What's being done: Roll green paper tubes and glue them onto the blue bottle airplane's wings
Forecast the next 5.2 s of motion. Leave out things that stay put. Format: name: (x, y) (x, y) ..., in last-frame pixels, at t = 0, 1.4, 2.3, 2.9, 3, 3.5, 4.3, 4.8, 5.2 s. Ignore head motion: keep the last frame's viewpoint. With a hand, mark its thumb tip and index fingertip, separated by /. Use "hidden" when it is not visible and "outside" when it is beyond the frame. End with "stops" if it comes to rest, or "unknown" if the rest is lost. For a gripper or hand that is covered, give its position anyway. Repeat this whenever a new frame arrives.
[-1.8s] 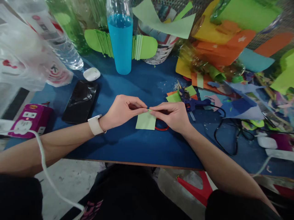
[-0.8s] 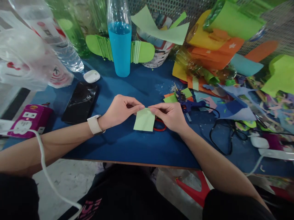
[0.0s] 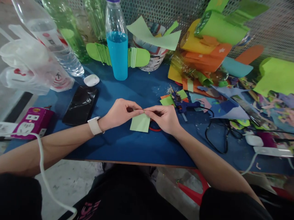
small light green paper piece: (141, 122) (141, 121) (143, 119) (141, 110) stops
left hand: (144, 111)/(143, 114) (145, 112)/(143, 112) (145, 109)/(143, 111) (144, 100)/(140, 102) (143, 102)/(139, 103) (142, 104)/(140, 105) (141, 103)/(140, 105) stops
right hand: (144, 112)/(142, 111) (143, 113)/(142, 110) (146, 110)/(144, 107) (142, 100)/(140, 97) (143, 101)/(141, 99) (141, 105)/(140, 102) (140, 105)/(141, 101) (142, 104)/(141, 101) (143, 103)/(142, 99)

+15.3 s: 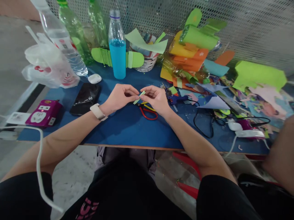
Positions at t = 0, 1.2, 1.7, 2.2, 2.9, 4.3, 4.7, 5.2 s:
small light green paper piece: (139, 98) (143, 104) (143, 104) (142, 102) (143, 99) (139, 93) stops
blue hot glue gun: (173, 99) (173, 99) (173, 99) (173, 99) (178, 90) (162, 95) (163, 94) (166, 92)
left hand: (142, 99)/(139, 96) (144, 105)/(142, 103) (144, 105)/(142, 102) (145, 104)/(143, 101) (147, 101)/(143, 97) (142, 92)/(139, 91) (143, 92)/(140, 92) (144, 94)/(140, 93)

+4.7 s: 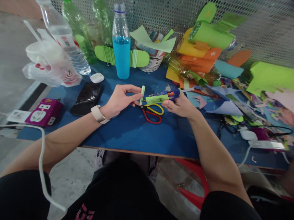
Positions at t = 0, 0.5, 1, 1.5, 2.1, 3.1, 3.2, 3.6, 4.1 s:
small light green paper piece: (142, 95) (143, 96) (143, 98) (144, 98) (142, 94) (147, 97) stops
blue hot glue gun: (169, 97) (171, 94) (174, 92) (174, 88) (177, 100) (185, 100) stops
left hand: (147, 94)/(143, 93) (147, 96)/(143, 94) (149, 98)/(144, 96) (149, 99)/(144, 97) (147, 95)/(142, 92) (149, 99)/(145, 99) (148, 98)/(146, 99) (150, 102)/(152, 99) (150, 101)/(151, 100)
right hand: (161, 101)/(169, 107) (163, 100)/(172, 104) (164, 97)/(173, 104) (167, 92)/(170, 94) (186, 105)/(181, 97) (148, 99)/(152, 98) stops

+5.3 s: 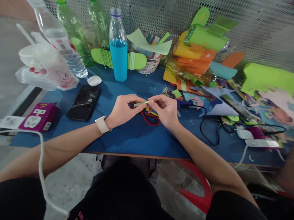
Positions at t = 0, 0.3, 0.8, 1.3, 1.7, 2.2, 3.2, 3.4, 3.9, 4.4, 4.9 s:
small light green paper piece: (143, 103) (143, 103) (144, 105) (146, 105) (146, 105) (148, 105) (149, 102) (149, 102) (147, 105) (146, 103) (149, 105)
right hand: (146, 103)/(148, 102) (146, 104)/(148, 103) (146, 104)/(148, 104) (147, 103)/(148, 104) (148, 104)/(149, 104) (147, 106)/(150, 104) (150, 105)/(153, 104) (150, 105)/(152, 104) (148, 107)/(146, 105) (149, 104)/(148, 105) (197, 74)/(179, 70)

